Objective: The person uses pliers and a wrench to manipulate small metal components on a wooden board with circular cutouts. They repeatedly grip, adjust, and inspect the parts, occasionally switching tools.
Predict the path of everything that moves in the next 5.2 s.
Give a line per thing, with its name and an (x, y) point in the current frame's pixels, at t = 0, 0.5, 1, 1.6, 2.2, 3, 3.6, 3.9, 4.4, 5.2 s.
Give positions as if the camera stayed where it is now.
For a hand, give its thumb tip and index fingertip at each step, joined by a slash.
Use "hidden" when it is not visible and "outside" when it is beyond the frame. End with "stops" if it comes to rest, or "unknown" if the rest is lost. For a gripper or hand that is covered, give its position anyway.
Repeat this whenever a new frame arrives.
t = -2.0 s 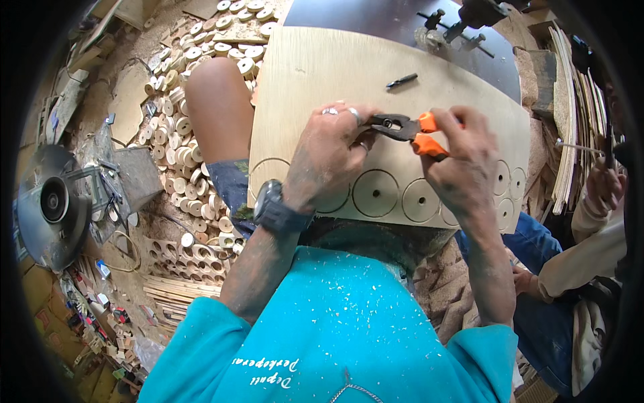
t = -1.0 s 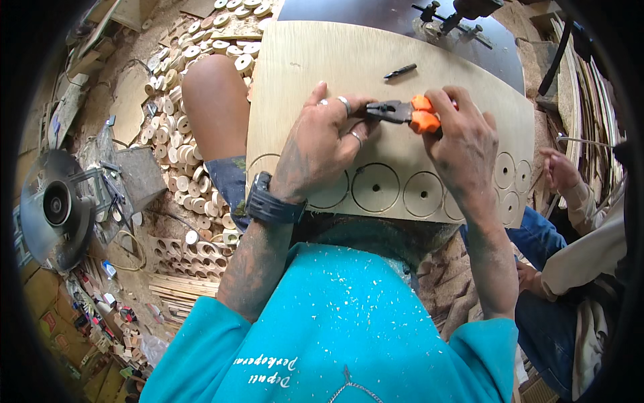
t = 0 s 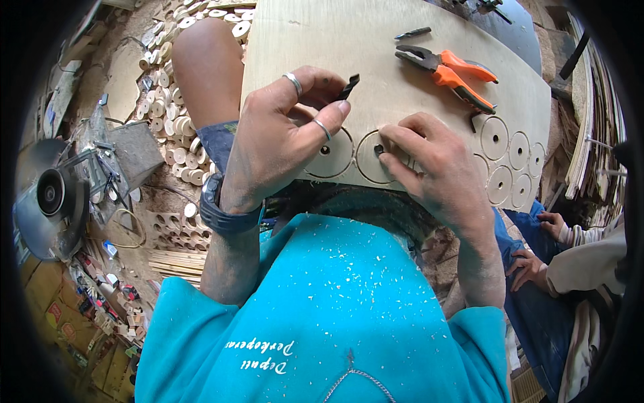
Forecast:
orange-handled pliers: (444, 68) (444, 68) (444, 68) (444, 68) (477, 36) (490, 109) (504, 130) (500, 122) (478, 110) (470, 98)
small dark metal sleeve: (379, 150) (383, 143) (376, 131) (361, 107) (335, 96) (405, 97) (424, 125) (420, 122) (399, 119) (332, 80)
left hand: (344, 106)/(340, 88) (341, 103)/(336, 84) (373, 125)/(383, 119) (321, 105)/(348, 90) (290, 108)/(317, 87) (365, 101)/(375, 61) (395, 124)/(404, 83) (387, 122)/(399, 85) (376, 142)/(381, 103) (304, 97)/(316, 75)
right hand: (391, 157)/(388, 134) (385, 149)/(391, 137) (397, 139)/(401, 122) (471, 90)/(472, 43) (470, 66)/(470, 54) (515, 131)/(518, 61) (521, 111)/(536, 90) (516, 103)/(526, 91) (482, 103)/(489, 75) (488, 114)/(485, 53)

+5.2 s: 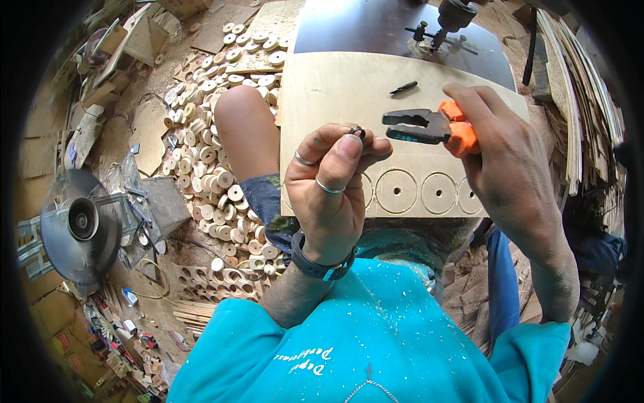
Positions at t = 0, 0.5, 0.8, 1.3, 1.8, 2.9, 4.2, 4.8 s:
orange-handled pliers: (449, 129) (446, 134) (458, 136) (462, 136) (450, 128) (431, 140) (473, 164) (483, 156)
small dark metal sleeve: (357, 133) (377, 134) (386, 141) (392, 151) (393, 149) (401, 155) (415, 196) (419, 211)
left hand: (341, 145)/(347, 130) (368, 150)/(369, 129) (374, 165)/(376, 140) (388, 172)/(383, 144) (373, 157)/(383, 140) (373, 149)/(392, 148) (403, 210)/(401, 185) (400, 227)/(399, 200)
right hand: (464, 137)/(451, 93) (465, 142)/(460, 102) (477, 131)/(472, 94) (463, 132)/(474, 105) (461, 122)/(461, 100) (416, 148)/(418, 127) (464, 151)/(481, 118) (465, 122)/(485, 109)

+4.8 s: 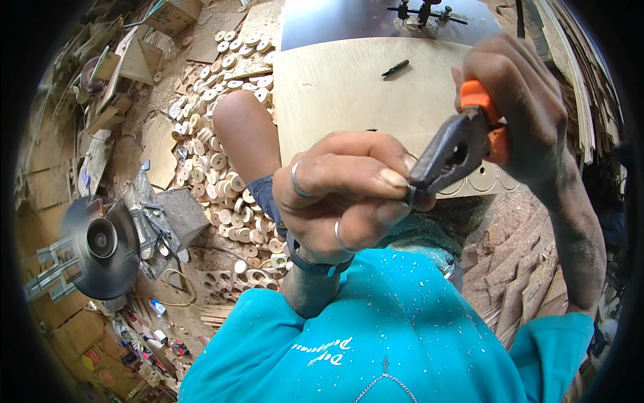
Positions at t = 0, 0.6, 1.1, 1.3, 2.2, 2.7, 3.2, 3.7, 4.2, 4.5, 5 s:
orange-handled pliers: (479, 126) (454, 126) (435, 130) (439, 116) (451, 104) (461, 113) (470, 110) (486, 110) (474, 103) (451, 90) (442, 113)
small dark metal sleeve: (412, 193) (390, 178) (363, 151) (357, 145) (360, 126) (372, 142) (384, 152) (390, 181) (391, 165) (341, 114) (342, 116)
left hand: (389, 213)/(382, 183) (369, 194)/(362, 176) (330, 160)/(341, 156) (323, 154)/(335, 141) (337, 158)/(341, 120) (377, 172)/(352, 140) (380, 178)/(362, 149) (391, 210)/(353, 181) (381, 199)/(355, 156) (309, 137)/(318, 109) (315, 131)/(328, 111)
right hand: (456, 92)/(472, 74) (435, 115)/(449, 82) (430, 133)/(434, 104) (450, 104)/(445, 75) (474, 105)/(459, 39) (455, 104)/(466, 51) (464, 86)/(472, 37) (465, 80)/(476, 40) (442, 93)/(464, 49) (450, 97)/(440, 54) (452, 129)/(450, 97)

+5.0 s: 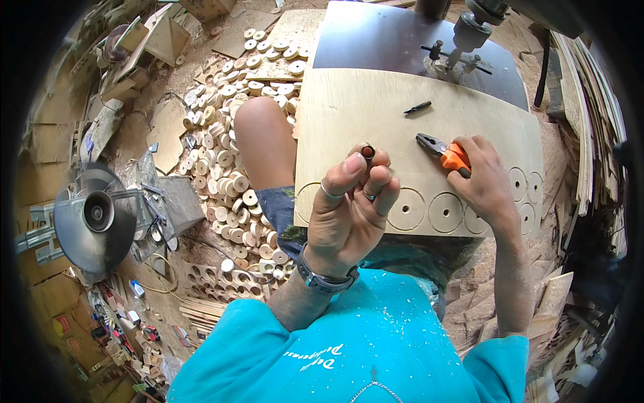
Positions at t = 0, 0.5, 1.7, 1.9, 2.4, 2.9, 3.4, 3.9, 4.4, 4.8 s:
long black drill bit: (375, 168) (375, 168) (390, 177) (391, 182) (407, 203) (408, 228) (414, 222) (428, 234) (421, 228) (428, 243)
small dark metal sleeve: (367, 152) (413, 182) (408, 175) (409, 180) (424, 200) (425, 228) (432, 226) hidden hidden hidden
left hand: (339, 160)/(357, 146) (388, 175)/(410, 178) (378, 188)/(383, 172) (379, 193)/(388, 177) (393, 216)/(401, 201) (396, 237)/(402, 224) (406, 232)/(410, 217) (424, 250)/(419, 242) (415, 236)/(411, 229) (421, 243)/(403, 255)
right hand: (457, 173)/(461, 142) (421, 203)/(422, 165) (407, 182)/(406, 164) (411, 189)/(408, 170) (423, 208)/(422, 192) (421, 237)/(424, 219) (421, 236)/(429, 219) (419, 247)/(439, 233) (425, 232)/(436, 235) (423, 252)/(438, 240)

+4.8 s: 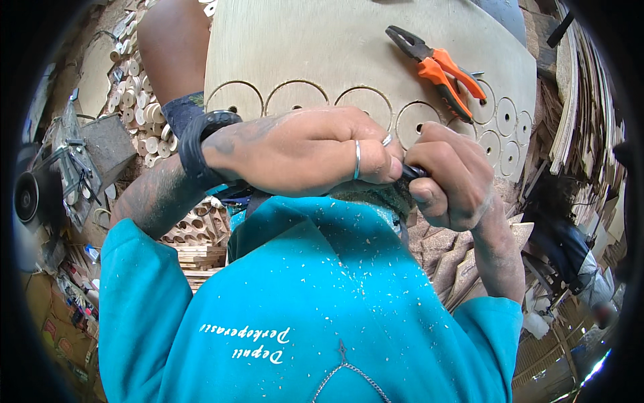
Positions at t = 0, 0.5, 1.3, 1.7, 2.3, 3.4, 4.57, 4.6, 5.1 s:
long black drill bit: (408, 171) (417, 169) (402, 189) (409, 200) (404, 165) (422, 162) (385, 112) (381, 111) (344, 46)
small dark metal sleeve: hidden hidden hidden hidden hidden (437, 164) hidden hidden (387, 85)
left hand: (394, 170)/(364, 185) (376, 187)/(377, 167) (392, 188)/(345, 208) (400, 220)/(360, 207) (400, 190)/(402, 165) (392, 159)/(408, 184) (388, 87)/(402, 136) (385, 85)/(401, 130) (308, 30)/(345, 32)
right hand: (398, 184)/(417, 167) (421, 154)/(424, 176) (383, 207)/(415, 178) (384, 217)/(416, 206) (424, 154)/(404, 177) (388, 188)/(409, 107) (446, 42)/(425, 38) (457, 30)/(433, 27) (395, 86)/(383, 64)

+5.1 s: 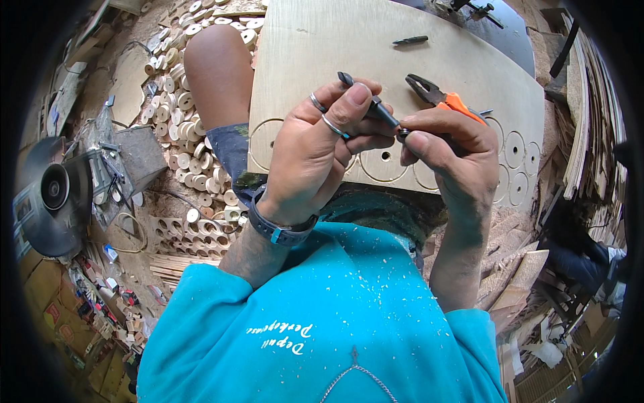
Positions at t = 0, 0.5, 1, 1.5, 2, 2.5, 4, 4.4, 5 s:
long black drill bit: (370, 100) (382, 105) (385, 102) (388, 114) (381, 113) (388, 117) (414, 145) (429, 152) (446, 135)
small dark metal sleeve: (404, 134) (415, 123) (418, 119) (428, 131) (415, 126) (444, 135) (438, 138) (438, 153) hidden
left hand: (342, 87)/(371, 85) (366, 95)/(381, 98) (368, 99)/(378, 86) (376, 120)/(387, 101) (376, 118)/(384, 102) (353, 103)/(386, 101) (414, 155)/(420, 133) (412, 160)/(429, 148) (433, 140)/(443, 142)
right hand: (410, 135)/(401, 115) (417, 125)/(414, 104) (407, 133)/(421, 106) (413, 142)/(424, 118) (407, 143)/(411, 120) (425, 148)/(449, 117) (431, 157)/(443, 135) (426, 164)/(445, 150) (444, 145)/(458, 124)

